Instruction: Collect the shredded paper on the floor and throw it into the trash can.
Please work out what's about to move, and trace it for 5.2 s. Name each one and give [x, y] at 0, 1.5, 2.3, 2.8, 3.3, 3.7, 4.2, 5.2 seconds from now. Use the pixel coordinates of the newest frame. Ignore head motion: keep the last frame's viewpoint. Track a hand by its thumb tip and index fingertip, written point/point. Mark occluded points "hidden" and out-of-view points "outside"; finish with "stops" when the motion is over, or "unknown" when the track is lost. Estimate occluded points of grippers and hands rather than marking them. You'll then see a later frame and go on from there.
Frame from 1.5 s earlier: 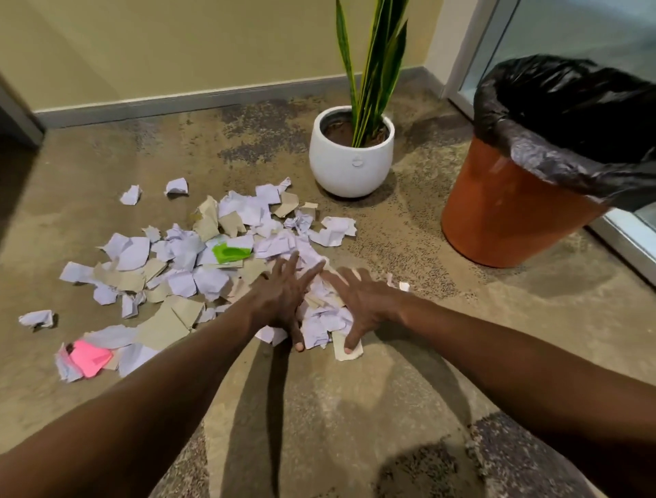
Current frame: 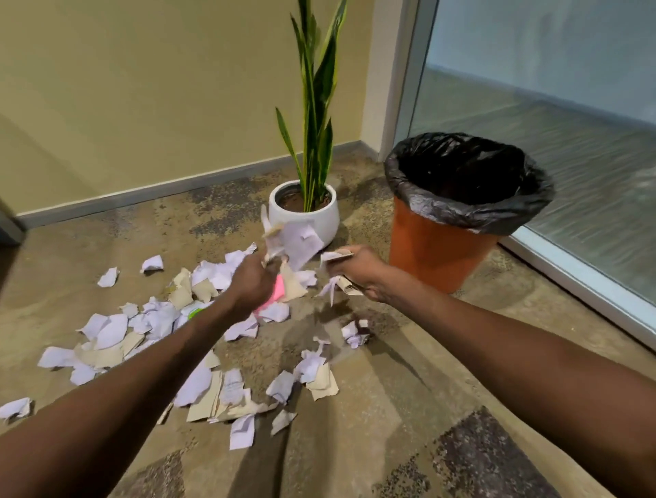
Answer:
bunch of paper scraps with a pink piece: [210, 395] [210, 395] [210, 395] [210, 395] [147, 407] [155, 400] [202, 381] [200, 378]
left hand: [280, 254]/[285, 259] [342, 220]/[346, 223] [254, 379]/[219, 333] [297, 439]/[295, 391] [205, 393]/[191, 360] [101, 408]/[38, 422] [153, 363]/[154, 361] [147, 356]/[152, 348]
right hand: [325, 276]/[322, 263] [376, 214]/[371, 219] [289, 369]/[299, 326] [293, 366]/[303, 325] [279, 416]/[258, 387] [245, 457]/[216, 444] [265, 397]/[264, 371] [253, 407]/[226, 359]

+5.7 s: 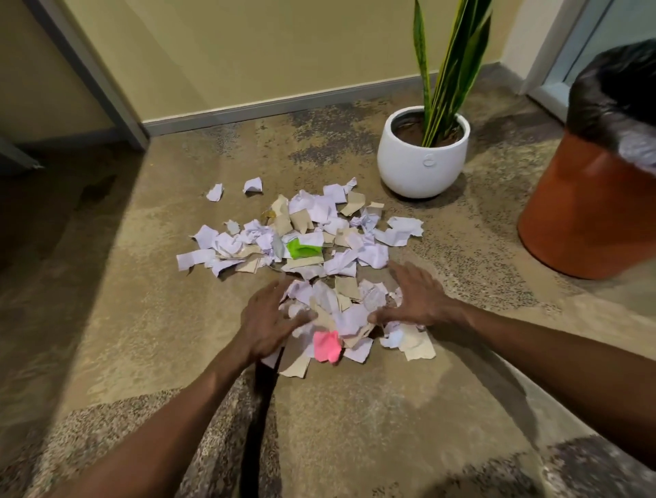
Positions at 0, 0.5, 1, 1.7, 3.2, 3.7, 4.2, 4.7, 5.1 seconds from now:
bunch of paper scraps with a pink piece: [336, 316] [333, 323] [338, 319] [379, 261] outside hidden hidden hidden hidden
left hand: [314, 311]/[298, 278] [337, 352]/[318, 298] [324, 333]/[319, 326] [358, 254]/[351, 260] outside [390, 250]/[397, 257] [305, 386]/[261, 330] [358, 344]/[335, 313] [368, 343]/[363, 318]
right hand: [369, 318]/[387, 260] [349, 354]/[328, 286] [355, 325]/[353, 304] [398, 259]/[406, 243] outside [446, 289]/[457, 273] [373, 350]/[389, 286] [383, 318]/[401, 265] [367, 365]/[373, 282]

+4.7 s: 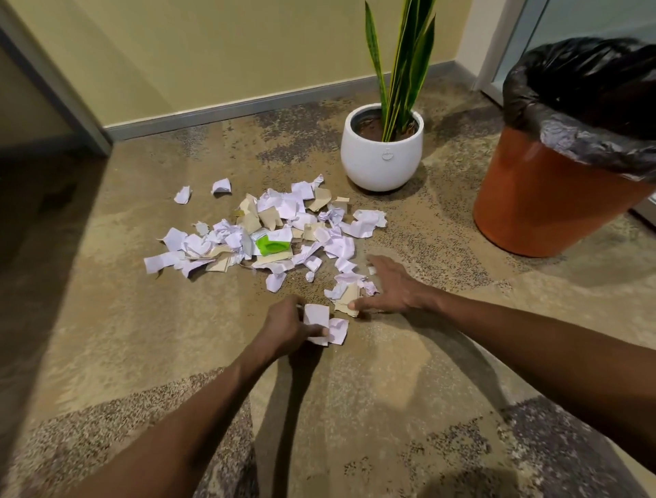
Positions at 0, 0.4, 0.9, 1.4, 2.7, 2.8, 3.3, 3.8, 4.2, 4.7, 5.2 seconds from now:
bunch of white and tan paper scraps: [323, 252] [323, 252] [320, 256] [311, 253] [312, 274] [311, 275] [325, 292] [333, 275] [343, 233] [433, 135] [626, 47]
bright green paper scrap: [272, 245] [272, 245] [272, 245] [272, 245] [295, 242] [296, 241] [325, 273] [343, 263] [360, 257] [362, 250] [362, 250]
left hand: [327, 331]/[305, 305] [337, 330]/[332, 307] [318, 298]/[270, 259] [310, 279]/[259, 250] [315, 295]/[279, 250] [315, 298]/[284, 250] [321, 304]/[318, 281] [308, 279]/[312, 278] [318, 212]/[297, 238] [426, 116]/[419, 136] [630, 29]/[603, 56]
right hand: [349, 305]/[366, 254] [337, 351]/[340, 272] [326, 302]/[342, 242] [316, 228]/[332, 190] [314, 262]/[321, 236] [310, 285]/[309, 246] [328, 308]/[328, 284] [360, 268]/[361, 269] [375, 233]/[369, 231] [450, 131]/[445, 148] [646, 51]/[648, 50]

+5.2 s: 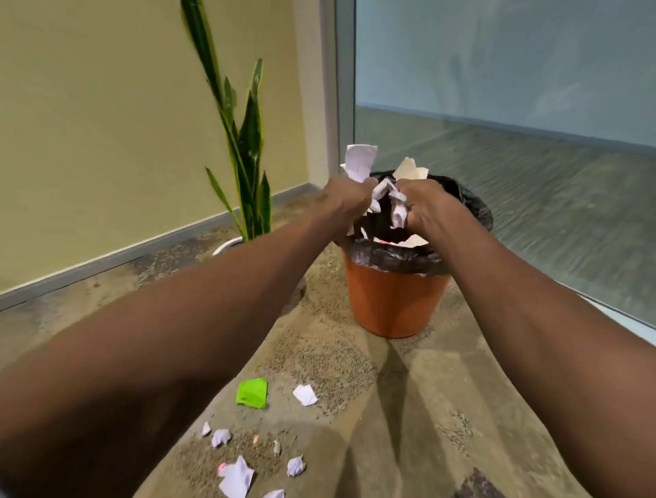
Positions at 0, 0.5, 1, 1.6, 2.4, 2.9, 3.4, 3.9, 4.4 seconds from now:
bunch of white and tan paper scraps: [381, 187] [372, 233] [372, 233] [372, 233] [372, 233] [372, 233] hidden hidden hidden
left hand: [372, 181]/[368, 196] [351, 180]/[362, 188] [287, 455]/[291, 446] outside/[249, 479] [155, 338]/[157, 318] [181, 282]/[180, 272] [219, 282]/[215, 277] [178, 309]/[171, 303] outside
right hand: [393, 188]/[393, 188] [395, 181]/[386, 189] [321, 392]/[327, 389] [296, 452]/[292, 468] [276, 333]/[261, 338] [261, 303]/[240, 307] [261, 282]/[248, 288] [198, 269]/[204, 271] [167, 302]/[172, 303]

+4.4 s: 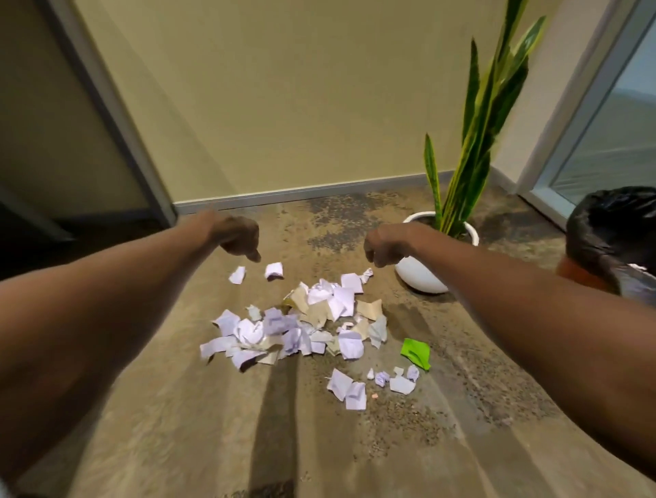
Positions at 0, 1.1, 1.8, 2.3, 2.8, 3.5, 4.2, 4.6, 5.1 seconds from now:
bunch of white and tan paper scraps: [328, 306] [323, 304] [328, 314] [340, 337] [335, 348] [341, 325] [454, 230] outside outside
left hand: [257, 255]/[244, 250] [284, 267]/[254, 259] [313, 299]/[318, 309] [328, 317]/[328, 322] [334, 371]/[327, 335] [319, 335]/[316, 336] [419, 226]/[417, 230] [612, 190]/[601, 201] outside
right hand: [385, 260]/[382, 261] [365, 308]/[342, 267] [360, 307]/[332, 284] [356, 329]/[347, 317] [352, 371]/[336, 334] [380, 332]/[374, 324] [481, 267]/[469, 264] [651, 228]/[640, 213] outside

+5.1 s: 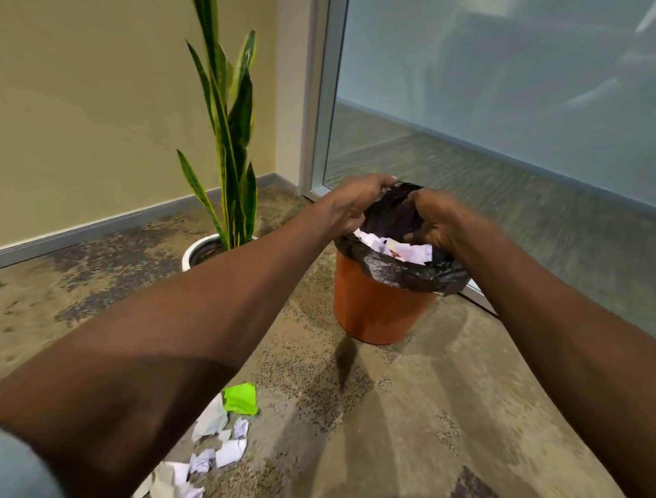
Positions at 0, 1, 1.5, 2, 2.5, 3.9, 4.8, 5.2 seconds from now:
bunch of white and tan paper scraps: outside outside outside outside [118, 462] [168, 398] [404, 224] [387, 244]
bright green paper scrap: [240, 398] [240, 398] [240, 398] [206, 406] [231, 427] stops
left hand: [394, 184]/[397, 195] [349, 166]/[366, 190] [54, 372]/[82, 379] outside [119, 472]/[107, 447] [127, 395]/[138, 418] [406, 192]/[408, 207] [349, 192]/[354, 204]
right hand: [407, 207]/[394, 208] [394, 195]/[386, 185] [241, 420]/[261, 363] [167, 429]/[190, 375] [126, 481]/[123, 422] [214, 382]/[213, 380] [419, 211]/[408, 200] [393, 216]/[390, 223]

